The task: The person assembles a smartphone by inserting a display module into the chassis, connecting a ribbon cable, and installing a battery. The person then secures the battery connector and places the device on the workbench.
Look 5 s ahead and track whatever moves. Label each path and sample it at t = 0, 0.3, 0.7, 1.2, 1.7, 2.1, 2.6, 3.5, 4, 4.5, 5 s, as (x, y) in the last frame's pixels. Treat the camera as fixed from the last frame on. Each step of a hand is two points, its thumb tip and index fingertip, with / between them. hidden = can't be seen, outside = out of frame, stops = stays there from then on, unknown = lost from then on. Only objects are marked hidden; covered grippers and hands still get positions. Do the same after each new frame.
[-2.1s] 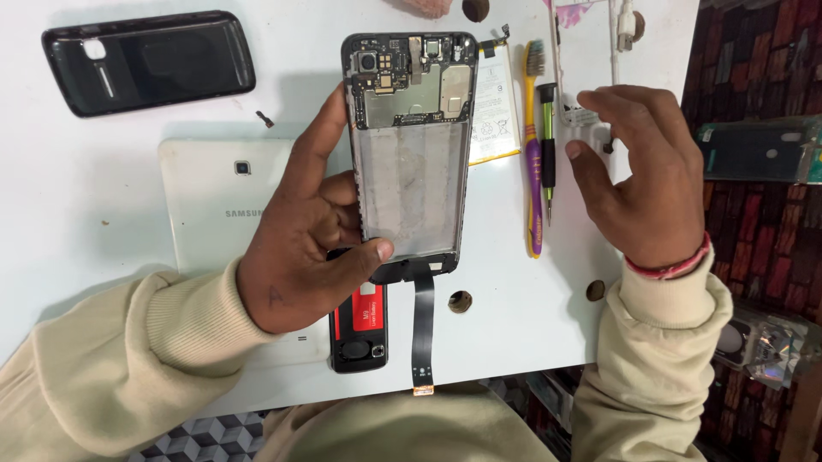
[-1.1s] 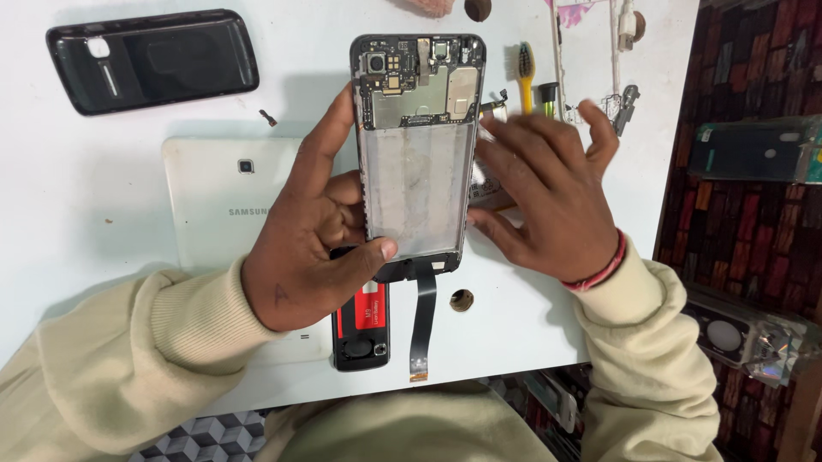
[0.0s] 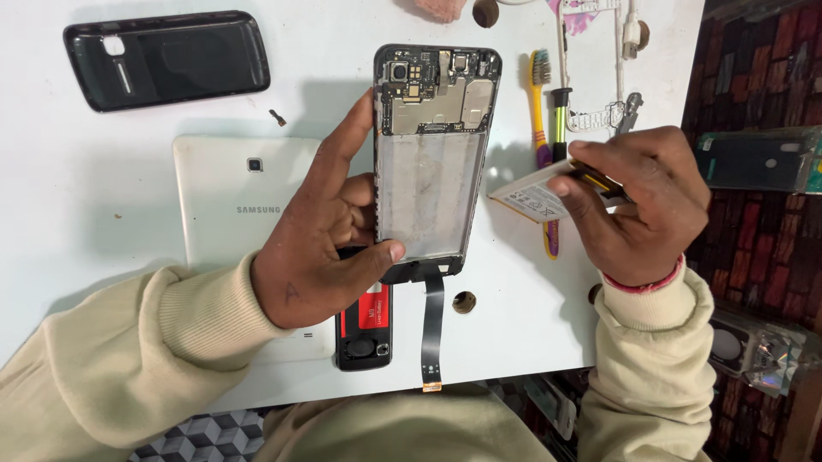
open smartphone chassis: (432, 163) (434, 165) (432, 165) (435, 167) (437, 168) (452, 181) (458, 193) stops
white Mi battery: (555, 189) (554, 200) (544, 199) (582, 185) (589, 184) (541, 205) (472, 223) (464, 228) stops
left hand: (391, 246)/(362, 99) (393, 247)/(364, 102) (391, 248)/(361, 100) (387, 253)/(366, 104) (389, 253)/(368, 102) (393, 260)/(388, 115) (420, 278)/(409, 132) (407, 271)/(412, 132) stops
right hand: (547, 178)/(578, 146) (541, 190)/(566, 170) (566, 184)/(593, 165) (636, 177)/(707, 140) (639, 182)/(720, 156) (593, 190)/(644, 158) (512, 205)/(542, 174) (552, 198)/(568, 170) (514, 211)/(531, 167) (532, 197)/(532, 173) (517, 199)/(534, 174)

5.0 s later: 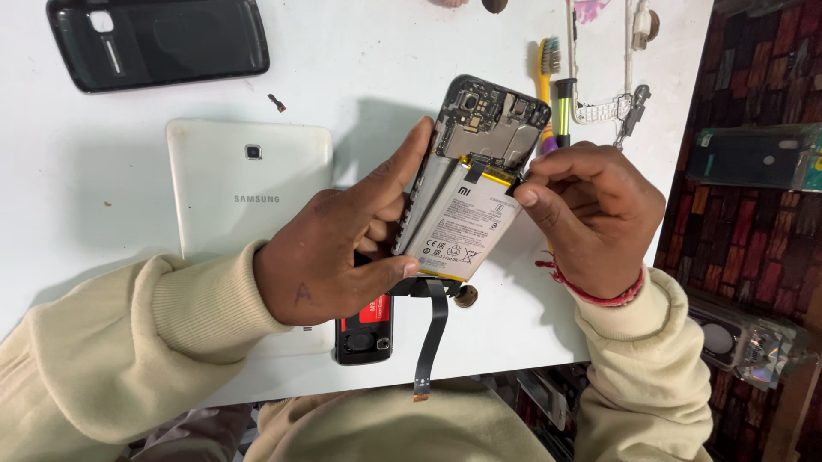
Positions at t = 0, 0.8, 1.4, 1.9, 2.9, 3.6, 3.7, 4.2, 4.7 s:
open smartphone chassis: (467, 185) (459, 183) (455, 166) (456, 166) (457, 158) (470, 169) (469, 170) (472, 175) (475, 179)
white Mi battery: (469, 223) (456, 221) (453, 205) (448, 203) (446, 199) (455, 207) (456, 209) (456, 214) (459, 219)
left hand: (408, 263)/(411, 121) (421, 272)/(403, 114) (416, 257)/(387, 96) (411, 256)/(384, 97) (398, 269)/(380, 93) (394, 274)/(411, 113) (400, 273)/(417, 110) (398, 280)/(420, 123) (394, 283)/(428, 135)
right hand: (523, 190)/(541, 165) (479, 204)/(508, 171) (482, 236)/(503, 169) (477, 231)/(524, 148) (460, 261)/(509, 135) (498, 182)/(503, 154) (498, 186)/(500, 162) (507, 185)/(505, 154) (524, 193)/(515, 163)

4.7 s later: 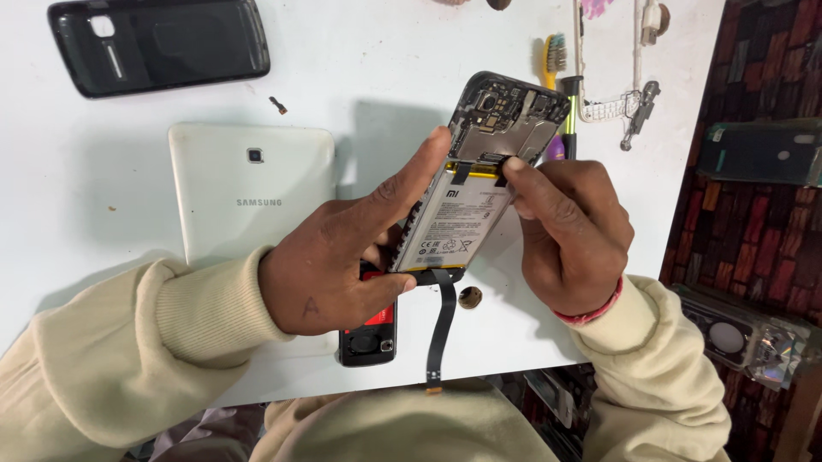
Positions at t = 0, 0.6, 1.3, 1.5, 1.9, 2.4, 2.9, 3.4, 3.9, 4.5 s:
open smartphone chassis: (477, 178) (476, 181) (486, 197) (486, 197) (473, 160) (484, 172) (491, 196) stops
left hand: (395, 284)/(427, 135) (395, 283)/(428, 140) (398, 290)/(452, 169) (400, 286)/(449, 166) (405, 273)/(401, 124) (406, 270)/(431, 138) (410, 279)/(455, 176) (415, 282)/(456, 174) (412, 286)/(453, 166) (409, 289)/(449, 173)
right hand: (527, 192)/(517, 161) (521, 196)/(525, 168) (523, 178)/(555, 122) (524, 179)/(545, 133) (517, 214)/(551, 179) (475, 295)/(487, 279) (484, 215)/(542, 199) (477, 224)/(509, 193) (477, 216)/(504, 180) (482, 229)/(495, 192)

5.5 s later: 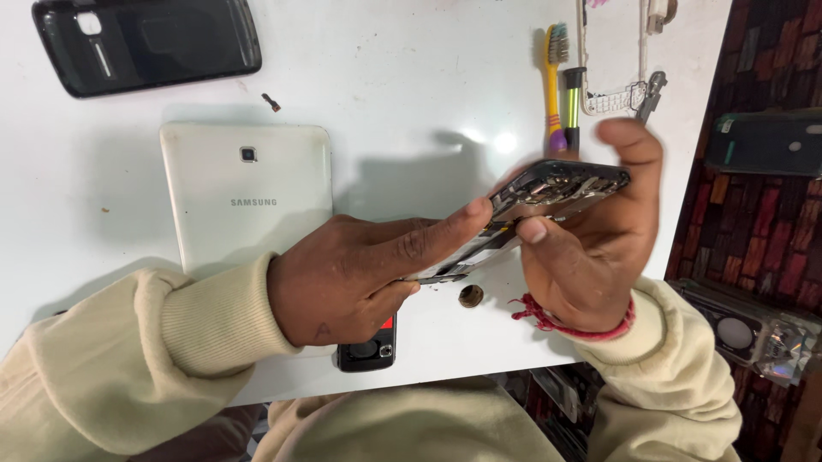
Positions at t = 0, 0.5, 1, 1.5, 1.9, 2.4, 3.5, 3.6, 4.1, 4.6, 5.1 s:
open smartphone chassis: (511, 222) (517, 228) (520, 222) (520, 225) (525, 227) (508, 216) (491, 198) (490, 205) (470, 219) (435, 173) (432, 181)
white Mi battery: (473, 252) hidden hidden hidden hidden (474, 245) (475, 234) (475, 238) (463, 248) (439, 211) (438, 215)
left hand: (419, 286)/(480, 210) (425, 279)/(484, 223) (412, 281)/(479, 211) (418, 280)/(481, 215) (432, 286)/(486, 222) (416, 295)/(474, 197) (421, 296)/(447, 156) (433, 298)/(443, 151) (426, 265)/(422, 123) (400, 229)/(360, 97) (394, 235)/(363, 102)
right hand: (529, 214)/(608, 140) (532, 215)/(586, 176) (536, 218)/(579, 173) (530, 218)/(580, 186) (526, 218)/(580, 185) (542, 212)/(566, 168) (521, 180)/(519, 148) (517, 180)/(514, 152) (503, 189)/(493, 156) (597, 226)/(637, 211) (646, 126)/(628, 107)

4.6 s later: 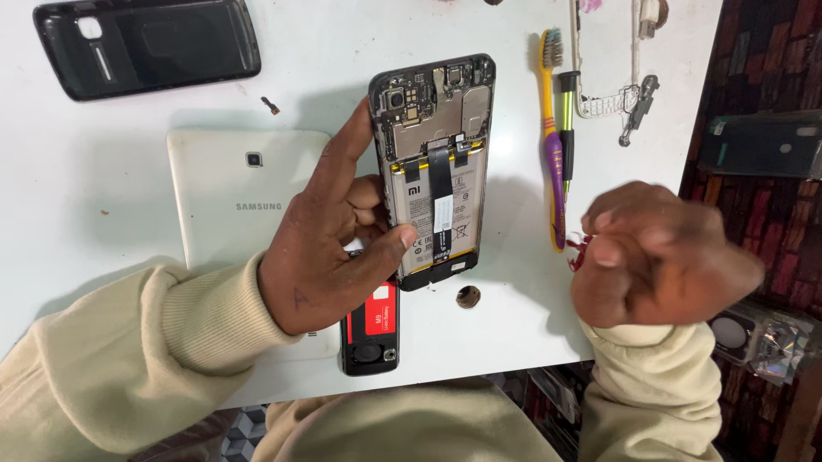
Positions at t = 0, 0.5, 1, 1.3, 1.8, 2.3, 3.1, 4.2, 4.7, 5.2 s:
open smartphone chassis: (435, 172) (433, 180) (432, 167) (434, 168) (437, 168) (432, 168) (437, 172) (420, 178) (422, 194) (418, 187)
white Samsung tablet: (259, 243) (259, 243) (259, 243) (259, 243) (259, 243) (259, 243) (259, 243) (259, 243) (212, 234) (213, 230)
small gray metal bracket: (640, 108) (640, 108) (640, 108) (640, 108) (640, 108) (643, 106) (637, 136) (620, 130) stops
left hand: (401, 228)/(363, 97) (395, 234)/(366, 101) (401, 227)/(361, 97) (398, 224)/(355, 92) (394, 225)/(353, 100) (402, 223)/(361, 92) (403, 226)/(367, 98) (414, 236)/(405, 130) (405, 237)/(416, 174) (400, 238)/(411, 188)
right hand: (595, 225)/(634, 208) (642, 128)/(625, 108) (635, 120)/(617, 102) (686, 112)/(701, 81) (754, 104)/(784, 78) (660, 105)/(666, 71) (598, 130)/(634, 107) (434, 271)/(411, 258) (426, 277)/(394, 267) (412, 301)/(398, 267)

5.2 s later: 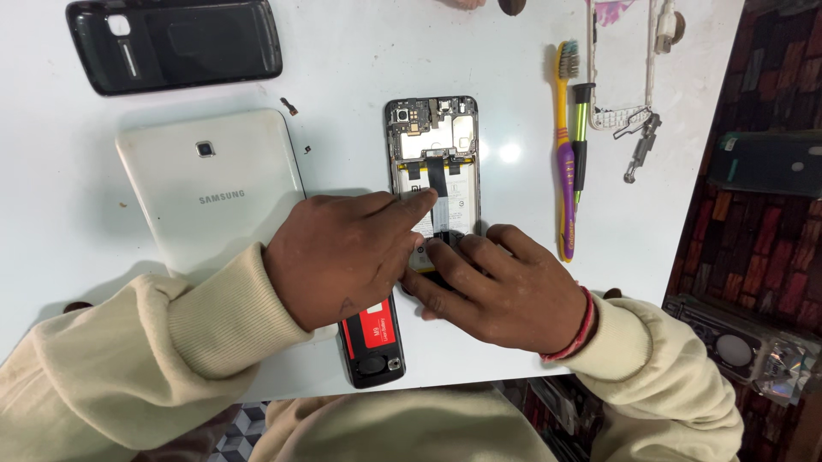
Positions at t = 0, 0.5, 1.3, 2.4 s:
green and black screwdriver: (581, 151) (581, 151) (563, 129) (569, 125)
left hand: (414, 243)/(428, 193) (412, 252)/(431, 207) (415, 234)/(432, 198) (394, 243)/(435, 213)
right hand: (422, 305)/(410, 271) (446, 237)/(452, 159) (438, 242)/(450, 162) (490, 212)/(491, 160)

